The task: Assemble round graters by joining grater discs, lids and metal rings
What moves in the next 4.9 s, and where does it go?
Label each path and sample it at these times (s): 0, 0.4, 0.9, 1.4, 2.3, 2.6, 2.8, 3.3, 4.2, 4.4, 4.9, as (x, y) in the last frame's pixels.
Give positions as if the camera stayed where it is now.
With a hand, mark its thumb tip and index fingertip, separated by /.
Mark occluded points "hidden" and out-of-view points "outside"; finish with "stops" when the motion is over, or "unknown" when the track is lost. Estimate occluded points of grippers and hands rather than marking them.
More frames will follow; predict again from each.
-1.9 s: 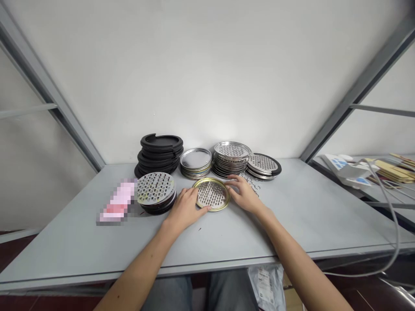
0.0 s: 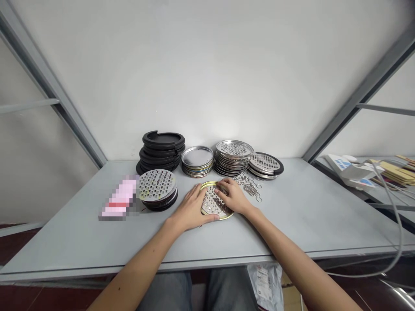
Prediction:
right hand: (216, 190)/(215, 186) (214, 193)/(215, 189) (214, 194)/(216, 189) (217, 189)/(215, 187) (220, 186)/(214, 188) (218, 189)/(214, 189) (218, 189)/(213, 190) (219, 186)/(214, 186) (218, 187)/(214, 193) (218, 187)/(215, 195) (222, 183)/(217, 184)

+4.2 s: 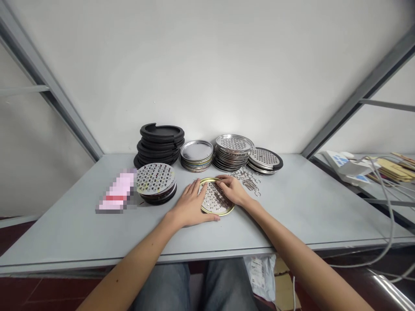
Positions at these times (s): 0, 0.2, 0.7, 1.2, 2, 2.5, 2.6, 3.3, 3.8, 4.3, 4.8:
gold-rimmed lid with grater insert: (217, 197) (216, 197) (214, 194) (210, 193) stops
left hand: (219, 220)/(208, 183) (219, 220)/(207, 183) (220, 215)/(203, 181) (214, 204)/(203, 181) (220, 209)/(208, 183) stops
right hand: (218, 182)/(213, 187) (218, 182)/(214, 190) (222, 178)/(216, 179) (225, 186)/(214, 180) (221, 181)/(217, 181) (219, 181)/(215, 182) (219, 179)/(215, 184) (218, 182)/(214, 181) (216, 182)/(212, 183) (217, 181)/(214, 187) (224, 174)/(218, 174)

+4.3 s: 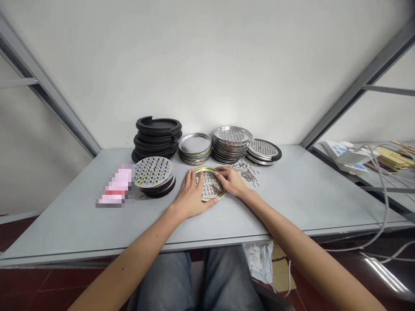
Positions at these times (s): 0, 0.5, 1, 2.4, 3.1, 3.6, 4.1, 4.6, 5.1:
gold-rimmed lid with grater insert: (208, 185) (208, 184) (210, 183) (217, 170) (215, 167) (215, 168) (216, 176) (214, 182) (214, 181)
left hand: (218, 201)/(201, 173) (217, 206)/(203, 173) (215, 205)/(205, 170) (215, 193)/(201, 161) (199, 173)/(200, 167) (197, 171)/(201, 169) (208, 183)/(207, 174) (208, 200)/(208, 177) (207, 196)/(207, 178)
right hand: (215, 173)/(212, 179) (222, 166)/(216, 166) (222, 168)/(219, 165) (230, 163)/(227, 160) (228, 164)/(225, 159) (228, 165)/(227, 163) (228, 165)/(233, 175) (222, 175)/(224, 179) (238, 150)/(235, 145)

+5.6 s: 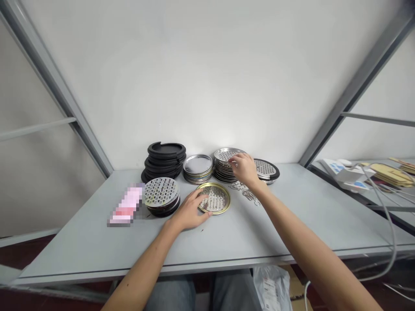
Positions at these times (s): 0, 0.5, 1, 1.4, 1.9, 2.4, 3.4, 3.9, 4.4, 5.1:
silver perforated grater disc: (230, 155) (226, 148) (216, 173) (214, 182) (213, 189) (214, 194) (215, 198) stops
left hand: (210, 214)/(210, 197) (209, 209)/(209, 192) (208, 201)/(191, 175) (212, 207)/(194, 173) (211, 208)/(199, 177) (215, 212)/(204, 182) (215, 217)/(203, 185) (216, 217)/(204, 185) (215, 218)/(205, 188) (213, 223)/(206, 191)
right hand: (231, 162)/(228, 163) (233, 158)/(229, 156) (239, 172)/(234, 171) (232, 178)/(228, 176) (229, 182)/(226, 177) (226, 186)/(223, 183) (225, 190)/(224, 188) stops

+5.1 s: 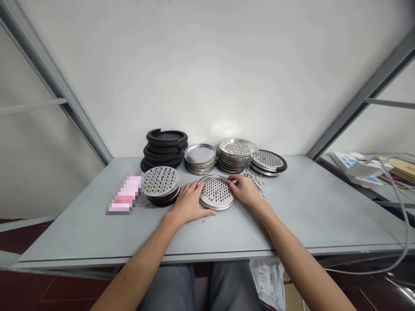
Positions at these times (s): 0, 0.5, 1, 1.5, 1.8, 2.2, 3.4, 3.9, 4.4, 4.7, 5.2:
left hand: (214, 214)/(207, 182) (215, 212)/(208, 183) (211, 199)/(207, 184) (211, 199)/(205, 183) (211, 199)/(205, 183) (211, 201)/(205, 180) (205, 187)/(210, 178) (210, 193)/(217, 185) (212, 195)/(215, 182) (210, 193)/(217, 184) (209, 192)/(211, 181)
right hand: (228, 181)/(227, 182) (227, 181)/(225, 181) (227, 182)/(225, 180) (226, 182)/(223, 180) (226, 182)/(224, 178) (227, 178)/(227, 173) (230, 184)/(230, 176) (222, 188)/(217, 183) (224, 188)/(219, 181) (222, 190)/(217, 178) (230, 184)/(225, 177)

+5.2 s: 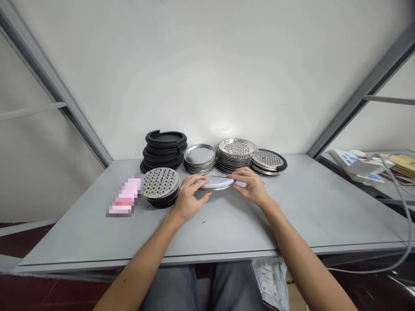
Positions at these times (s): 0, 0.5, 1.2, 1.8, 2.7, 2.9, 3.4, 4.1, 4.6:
left hand: (209, 192)/(211, 181) (208, 192)/(214, 184) (212, 198)/(215, 183) (210, 193)/(214, 182) (207, 186)/(206, 179) (203, 181)/(204, 179) (216, 202)/(207, 176) (216, 212)/(209, 184) (214, 201)/(208, 182)
right hand: (230, 184)/(225, 178) (225, 189)/(219, 180) (227, 186)/(220, 181) (225, 189)/(222, 178) (226, 186)/(225, 175) (225, 183)/(225, 182) (224, 180)/(229, 190) (225, 183)/(236, 189) (217, 198)/(216, 175)

